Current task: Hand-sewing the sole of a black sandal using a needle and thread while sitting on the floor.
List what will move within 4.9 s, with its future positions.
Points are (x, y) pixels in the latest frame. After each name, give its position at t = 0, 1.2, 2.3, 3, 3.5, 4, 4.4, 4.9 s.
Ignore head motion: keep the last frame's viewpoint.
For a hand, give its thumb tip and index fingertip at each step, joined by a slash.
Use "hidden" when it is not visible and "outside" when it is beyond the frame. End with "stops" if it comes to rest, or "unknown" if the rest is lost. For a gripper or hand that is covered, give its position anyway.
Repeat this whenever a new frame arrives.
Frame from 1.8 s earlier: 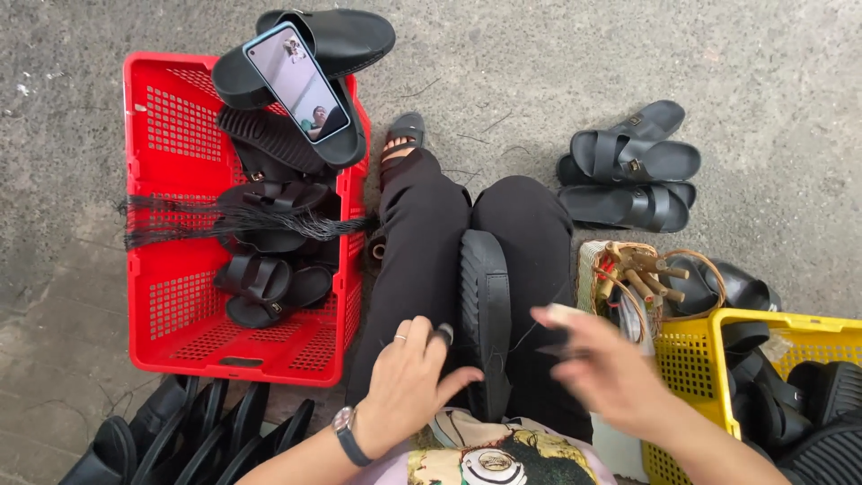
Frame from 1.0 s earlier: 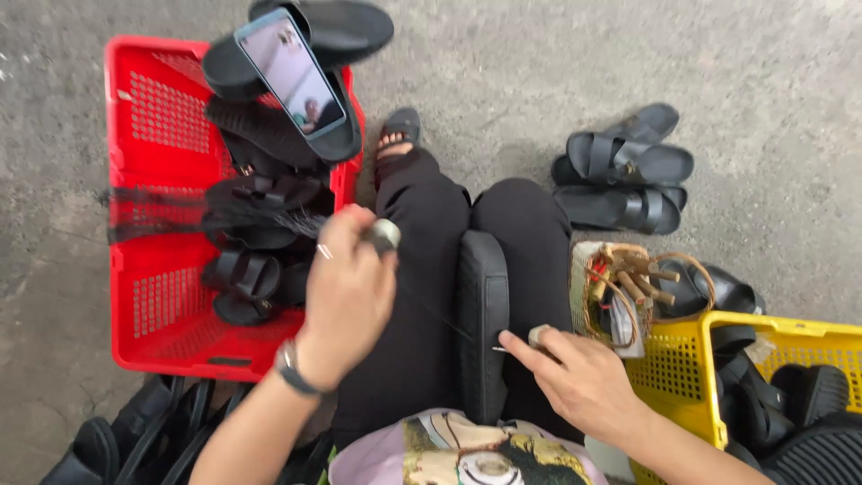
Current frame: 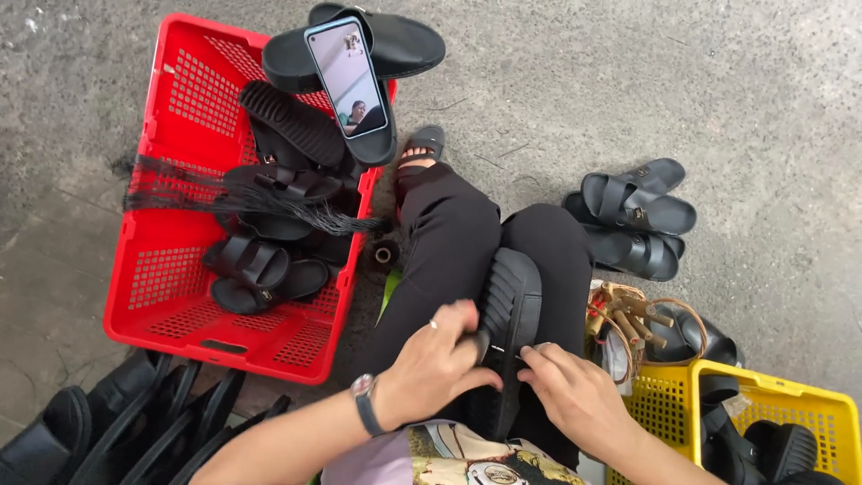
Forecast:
wooden-handled sewing awl: (525, 358) (547, 368) (542, 368) (594, 375) (559, 411) (565, 376) (656, 374) (621, 372)
black sewing thread: (482, 345) (486, 358) (489, 353) (545, 364) (513, 376) (495, 302) (475, 350) (530, 358)
left hand: (501, 386)/(472, 343) (478, 373)/(483, 342) (499, 374)/(492, 345) (511, 403)/(473, 400) (496, 376)/(502, 386) (477, 234)/(483, 270) (416, 324)/(444, 274) (535, 399)/(524, 322)
right hand: (524, 375)/(526, 353) (559, 377)/(529, 355) (563, 383)/(530, 353) (619, 370)/(601, 366) (537, 410)/(535, 366) (539, 372)/(525, 364) (635, 371)/(644, 338) (611, 383)/(609, 356)

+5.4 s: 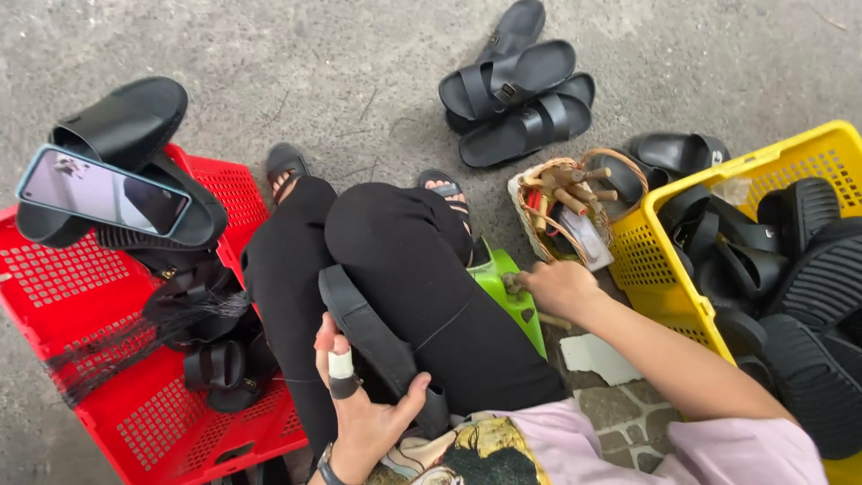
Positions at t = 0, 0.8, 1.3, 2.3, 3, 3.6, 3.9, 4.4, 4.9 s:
black sandal with ridged sole: (382, 348) (383, 346) (382, 339) (379, 337) (372, 346) (374, 343) (374, 343) (374, 347) (354, 354)
wooden-handled sewing awl: (515, 283) (415, 346) (409, 340) (472, 333) (519, 286) (430, 345) (418, 332) (414, 335) (394, 336)
black sewing thread: (442, 327) (442, 327) (432, 324) (412, 318) (402, 343) (326, 328) (306, 341) (273, 367) (336, 369)
left hand: (419, 373)/(335, 340) (385, 383)/(317, 327) (384, 382)/(325, 320) (390, 373)/(378, 352) (390, 390)/(360, 386) (270, 287)/(307, 313) (235, 311)/(213, 318) (380, 371)/(327, 318) (332, 390)/(321, 418)
right hand: (543, 283)/(522, 275) (433, 348)/(387, 345) (426, 352)/(389, 341) (494, 338)/(441, 328) (510, 262)/(492, 274) (412, 352)/(398, 350) (427, 335)/(384, 327) (434, 330)/(384, 332) (406, 346)/(390, 331)

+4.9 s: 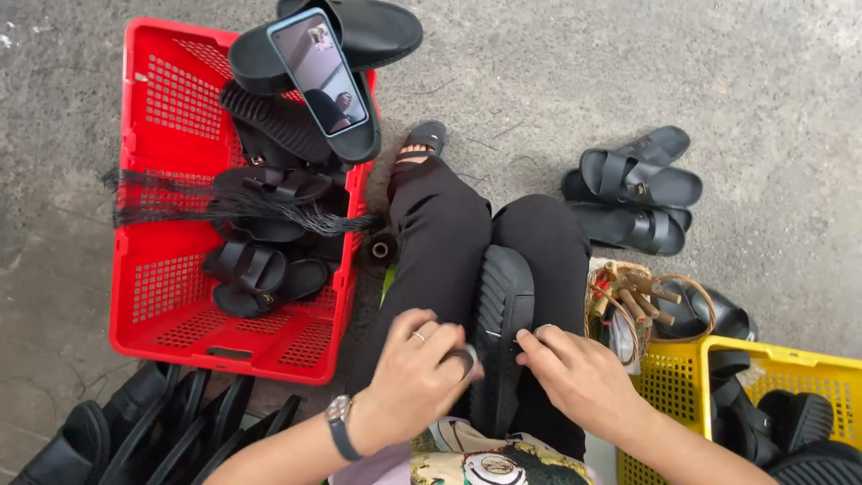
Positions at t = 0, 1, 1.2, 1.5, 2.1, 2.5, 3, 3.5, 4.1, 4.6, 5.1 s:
wooden-handled sewing awl: (521, 342) (565, 357) (569, 349) (554, 376) (579, 389) (555, 347) (549, 346) (533, 347) (574, 372) (566, 363) (580, 373)
black sewing thread: (478, 342) (423, 334) (426, 336) (524, 371) (519, 361) (459, 298) (478, 325) (500, 357) (536, 360) (539, 354) (515, 310)
left hand: (482, 359)/(455, 377) (511, 364)/(489, 378) (535, 360)/(517, 368) (513, 377)/(491, 383) (498, 330)/(527, 328) (427, 237)/(412, 232) (504, 356)/(499, 291) (493, 378)/(494, 363) (508, 351)/(492, 371) (508, 378)/(470, 325) (504, 244)/(497, 286)
right hand: (524, 356)/(524, 337) (564, 364)/(547, 349) (563, 360)/(553, 345) (575, 380)/(564, 373) (551, 379)/(537, 371) (549, 354)/(529, 328) (563, 351)/(523, 327) (530, 351)/(528, 331) (584, 386)/(553, 359) (564, 378)/(557, 325) (549, 362)/(534, 359)

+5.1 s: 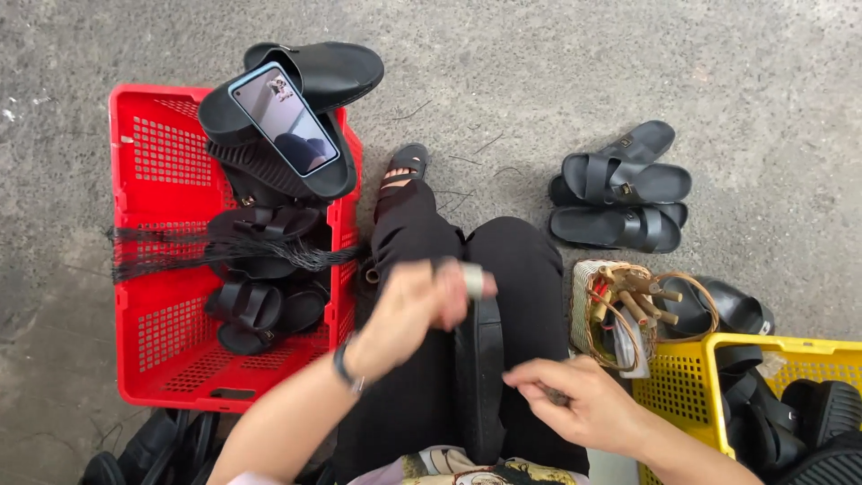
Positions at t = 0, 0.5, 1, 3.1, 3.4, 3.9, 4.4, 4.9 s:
black sandal with ridged sole: (480, 364) (480, 364) (481, 364) (426, 338) (445, 349) (466, 354) stops
wooden-handled sewing awl: (552, 393) (524, 363) (521, 360) (507, 390) (512, 387) (521, 383) (515, 358) (496, 334)
black sewing thread: (477, 337) (436, 345) hidden hidden hidden (473, 353) (429, 295) (355, 300)
left hand: (452, 275)/(453, 315) (363, 303)/(364, 282) (471, 373)/(459, 313) (450, 392)/(442, 388) (488, 465)/(479, 424) (440, 361)/(444, 380) (383, 207)/(395, 231) (447, 358)/(426, 296)
right hand: (521, 384)/(506, 382) (537, 368)/(499, 349) (538, 364)/(494, 344) (474, 388)/(475, 364) (495, 401)/(486, 393) (496, 382)/(488, 368) (487, 353)/(474, 340) (507, 338)/(469, 325)

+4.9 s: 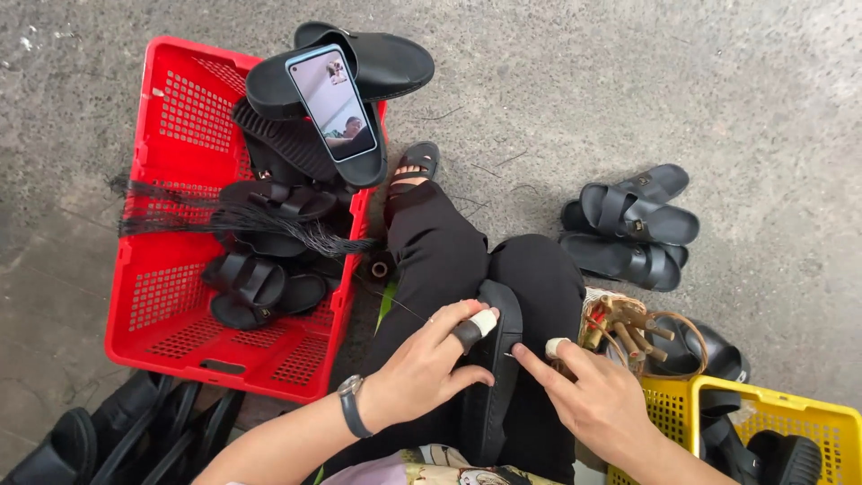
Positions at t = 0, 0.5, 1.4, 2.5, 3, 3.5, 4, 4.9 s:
black sandal with ridged sole: (493, 369) (494, 371) (499, 362) (496, 366) (505, 354) (503, 358) stops
wooden-handled sewing awl: (544, 361) (544, 359) (534, 349) (536, 353) (549, 371) (553, 372) (540, 390) (548, 346)
black sewing thread: (401, 304) (401, 304) hidden (484, 344) (519, 365) (507, 362) (517, 384) (484, 321)
left hand: (494, 379)/(484, 313) (489, 378)/(485, 310) (499, 371)/(481, 301) (490, 360)/(475, 332) (502, 358)/(480, 378) (487, 365)/(495, 371) (499, 378)/(453, 353) (462, 306)/(480, 273)
right hand: (552, 366)/(519, 348) (553, 368)/(516, 345) (532, 369)/(519, 339) (522, 359)/(521, 342) (557, 379)/(544, 365) (553, 385)/(543, 365) (527, 400)/(522, 368) (554, 353)/(526, 331)

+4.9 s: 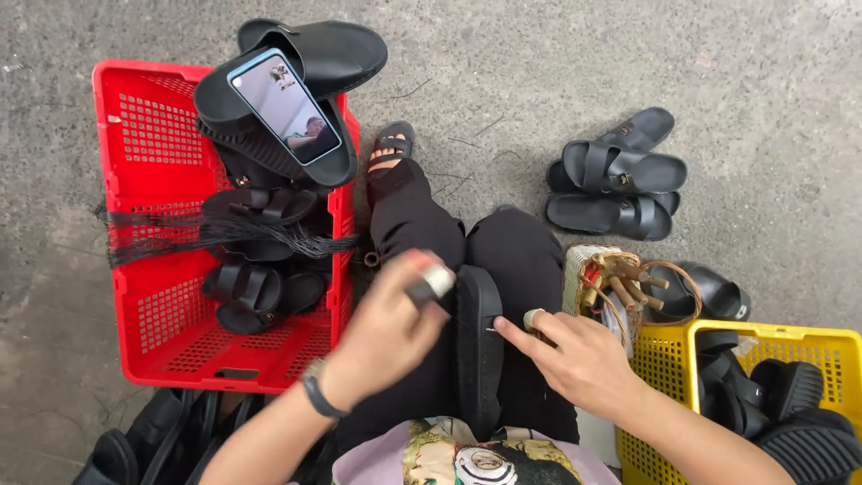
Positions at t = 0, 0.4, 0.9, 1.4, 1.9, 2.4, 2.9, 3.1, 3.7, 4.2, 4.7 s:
wooden-handled sewing awl: (525, 331) (526, 332) (504, 324) (528, 331) (499, 326) (560, 350) (546, 352) (520, 368) (531, 340) (524, 320) (503, 318)
black sewing thread: (461, 315) (389, 305) (457, 324) (463, 321) (461, 325) (511, 343) (514, 342) (501, 365) (456, 266) (453, 296) (451, 327)
left hand: (436, 306)/(447, 274) (477, 348)/(469, 294) (476, 345)/(434, 328) (485, 345)/(466, 317) (448, 328)/(453, 320) (485, 339)/(479, 336) (487, 361)/(469, 364) (487, 365)/(436, 336) (434, 167)/(442, 203) (471, 341)/(458, 296) (465, 350)/(432, 353)
right hand: (533, 336)/(502, 320) (537, 333)/(499, 319) (504, 339)/(503, 319) (539, 332)/(498, 317) (500, 337)/(496, 317) (570, 377)/(524, 350) (536, 371)/(531, 327) (519, 359)/(508, 345) (510, 330)/(496, 320) (550, 318)/(496, 310) (505, 331)/(500, 312)

